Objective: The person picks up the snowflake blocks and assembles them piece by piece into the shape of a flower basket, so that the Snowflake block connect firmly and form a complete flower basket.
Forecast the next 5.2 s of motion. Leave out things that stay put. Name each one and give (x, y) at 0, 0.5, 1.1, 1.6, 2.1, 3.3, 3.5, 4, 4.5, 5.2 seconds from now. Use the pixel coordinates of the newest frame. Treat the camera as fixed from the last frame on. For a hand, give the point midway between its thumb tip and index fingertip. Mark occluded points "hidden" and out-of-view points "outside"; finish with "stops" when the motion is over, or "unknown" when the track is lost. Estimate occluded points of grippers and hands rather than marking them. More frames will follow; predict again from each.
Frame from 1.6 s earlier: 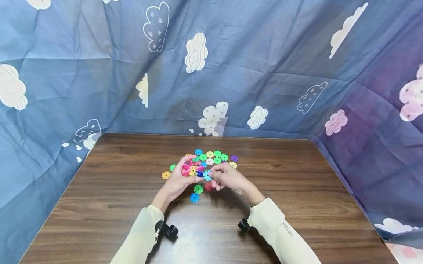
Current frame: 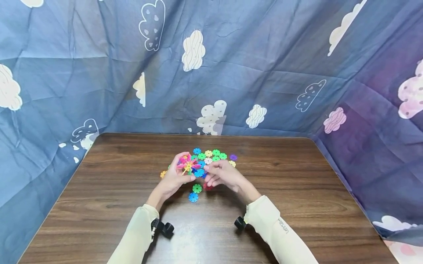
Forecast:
light blue snowflake block: (200, 173) (200, 178) (198, 178) (199, 179) (200, 178) (196, 178) (193, 176) (187, 173) (182, 175) (184, 177)
green snowflake block: (216, 158) (215, 160) (211, 163) (206, 174) (204, 174) (200, 175) (199, 173) (195, 173) (193, 175) (194, 177)
left hand: (199, 165) (201, 168) (199, 164) (201, 167) (201, 167) (197, 162) (194, 159) (190, 153) stops
right hand: (212, 169) (222, 160) (218, 161) (212, 173) (210, 172) (207, 173) (206, 171) (201, 171) (228, 166) (231, 170)

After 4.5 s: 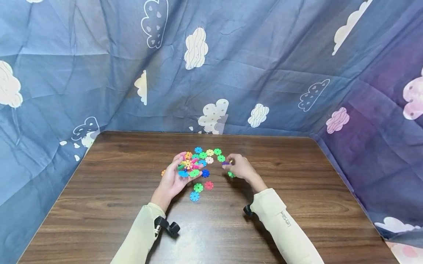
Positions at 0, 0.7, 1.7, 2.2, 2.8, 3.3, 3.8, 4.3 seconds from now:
green snowflake block: (194, 174) (196, 176) (200, 178) (199, 177) (190, 171) (187, 175) stops
green snowflake block: (232, 174) (226, 170) (207, 172) (205, 174) (197, 171) (197, 174) stops
green snowflake block: (221, 158) (221, 158) (221, 158) (221, 158) (221, 158) (221, 158) (216, 157) (205, 171)
left hand: (191, 154) (194, 154) (198, 156) (199, 157) (189, 152) (190, 152) stops
right hand: (230, 166) (232, 170) (214, 172) (212, 173) (205, 171) (228, 157) (222, 159) (212, 171)

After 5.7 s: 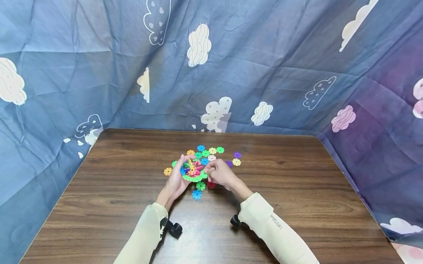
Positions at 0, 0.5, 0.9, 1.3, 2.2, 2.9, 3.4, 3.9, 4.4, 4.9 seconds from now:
snowflake block basket assembly: (193, 171) (193, 170) (190, 165) (188, 162) (185, 166) (190, 168) (190, 168) (193, 170) (193, 171) (191, 162)
light blue snowflake block: (184, 171) (183, 169) (179, 163) (177, 160) (174, 161) (180, 162) (181, 162) (184, 163) (185, 163) (187, 150)
green snowflake block: (187, 177) (187, 175) (184, 171) (179, 168) (175, 170) (180, 171) (181, 171) (184, 172) (184, 172) (181, 156)
green snowflake block: (196, 179) (195, 177) (192, 174) (186, 171) (181, 174) (185, 176) (186, 177) (188, 178) (188, 179) (182, 166)
green snowflake block: (204, 175) (201, 174) (198, 173) (194, 170) (191, 173) (195, 176) (195, 177) (197, 179) (197, 181) (189, 171)
green snowflake block: (201, 186) (201, 186) (201, 186) (201, 186) (200, 184) (204, 170) (205, 171) (204, 173) (203, 176) (197, 171)
left hand: (196, 156) (195, 154) (189, 150) (185, 149) (183, 150) (191, 152) (193, 153) (195, 154) (197, 155) (186, 147)
right hand: (211, 173) (210, 170) (207, 169) (205, 167) (207, 186) (211, 170) (211, 171) (212, 172) (212, 173) (205, 169)

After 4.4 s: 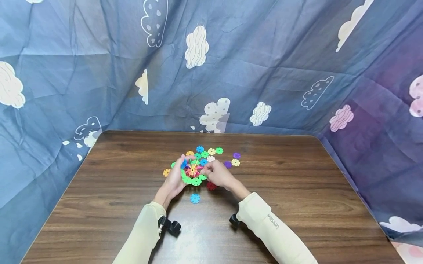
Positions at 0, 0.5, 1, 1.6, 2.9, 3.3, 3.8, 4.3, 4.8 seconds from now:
snowflake block basket assembly: (192, 172) (190, 163) (188, 166) (195, 169) (191, 169) (193, 169) (192, 169) (188, 162) (176, 163)
light blue snowflake block: (184, 164) (186, 151) (184, 154) (195, 157) (189, 156) (193, 157) (194, 156) (197, 152) (186, 155)
green snowflake block: (183, 173) (180, 158) (178, 162) (186, 160) (181, 159) (185, 160) (186, 159) (186, 151) (177, 152)
green snowflake block: (187, 180) (181, 167) (178, 170) (184, 169) (180, 168) (183, 170) (183, 168) (179, 154) (168, 155)
green snowflake block: (196, 182) (188, 172) (183, 174) (186, 176) (183, 176) (186, 177) (186, 177) (176, 170) (166, 164)
green snowflake block: (202, 177) (196, 172) (192, 174) (195, 178) (192, 178) (195, 180) (194, 181) (181, 175) (168, 170)
green snowflake block: (219, 150) (219, 150) (219, 150) (221, 151) (203, 177) (203, 177) (201, 178) (192, 171) (177, 172)
left hand: (196, 156) (185, 148) (189, 151) (195, 154) (190, 153) (192, 156) (193, 153) (187, 151) (172, 150)
right hand: (211, 174) (204, 170) (222, 154) (226, 154) (208, 176) (210, 176) (208, 175) (201, 171) (211, 152)

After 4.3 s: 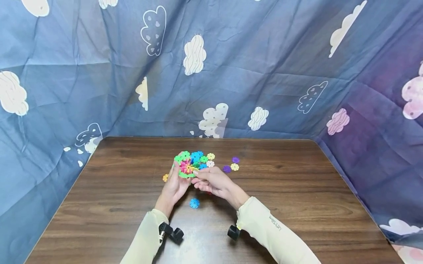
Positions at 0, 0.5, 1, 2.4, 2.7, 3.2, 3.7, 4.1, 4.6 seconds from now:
snowflake block basket assembly: (187, 166) (176, 168) (174, 169) (180, 171) (182, 171) (182, 172) (183, 171) (180, 174) (179, 174)
light blue snowflake block: (196, 156) (185, 159) (186, 160) (189, 164) (191, 164) (192, 166) (196, 167) (192, 172) (192, 172)
green snowflake block: (185, 155) (176, 157) (177, 157) (181, 159) (182, 160) (185, 161) (190, 161) (189, 166) (188, 165)
green snowflake block: (178, 159) (167, 160) (169, 160) (173, 163) (175, 162) (177, 162) stops
green snowflake block: (175, 175) (165, 169) (164, 168) (170, 171) (171, 171) (171, 169) (174, 165) stops
green snowflake block: (181, 180) (168, 174) (168, 175) (173, 179) (175, 179) (174, 177) (173, 173) (168, 174) (168, 173)
green snowflake block: (191, 175) (176, 177) (176, 178) (181, 182) (182, 182) (183, 181) (179, 178) (173, 180) (172, 181)
green snowflake block: (204, 159) (203, 159) (203, 159) (189, 179) (189, 181) (192, 179) (189, 180) (182, 183) (182, 185)
pale yellow snowflake block: (211, 156) (211, 156) (211, 156) (211, 156) (211, 156) (211, 156) (210, 157) (211, 155) (197, 179)
left hand: (186, 155) (171, 155) (173, 156) (181, 160) stops
right hand: (200, 176) (210, 156) (208, 160) (197, 178) (197, 179) (220, 155) (216, 157) (214, 155) (207, 181)

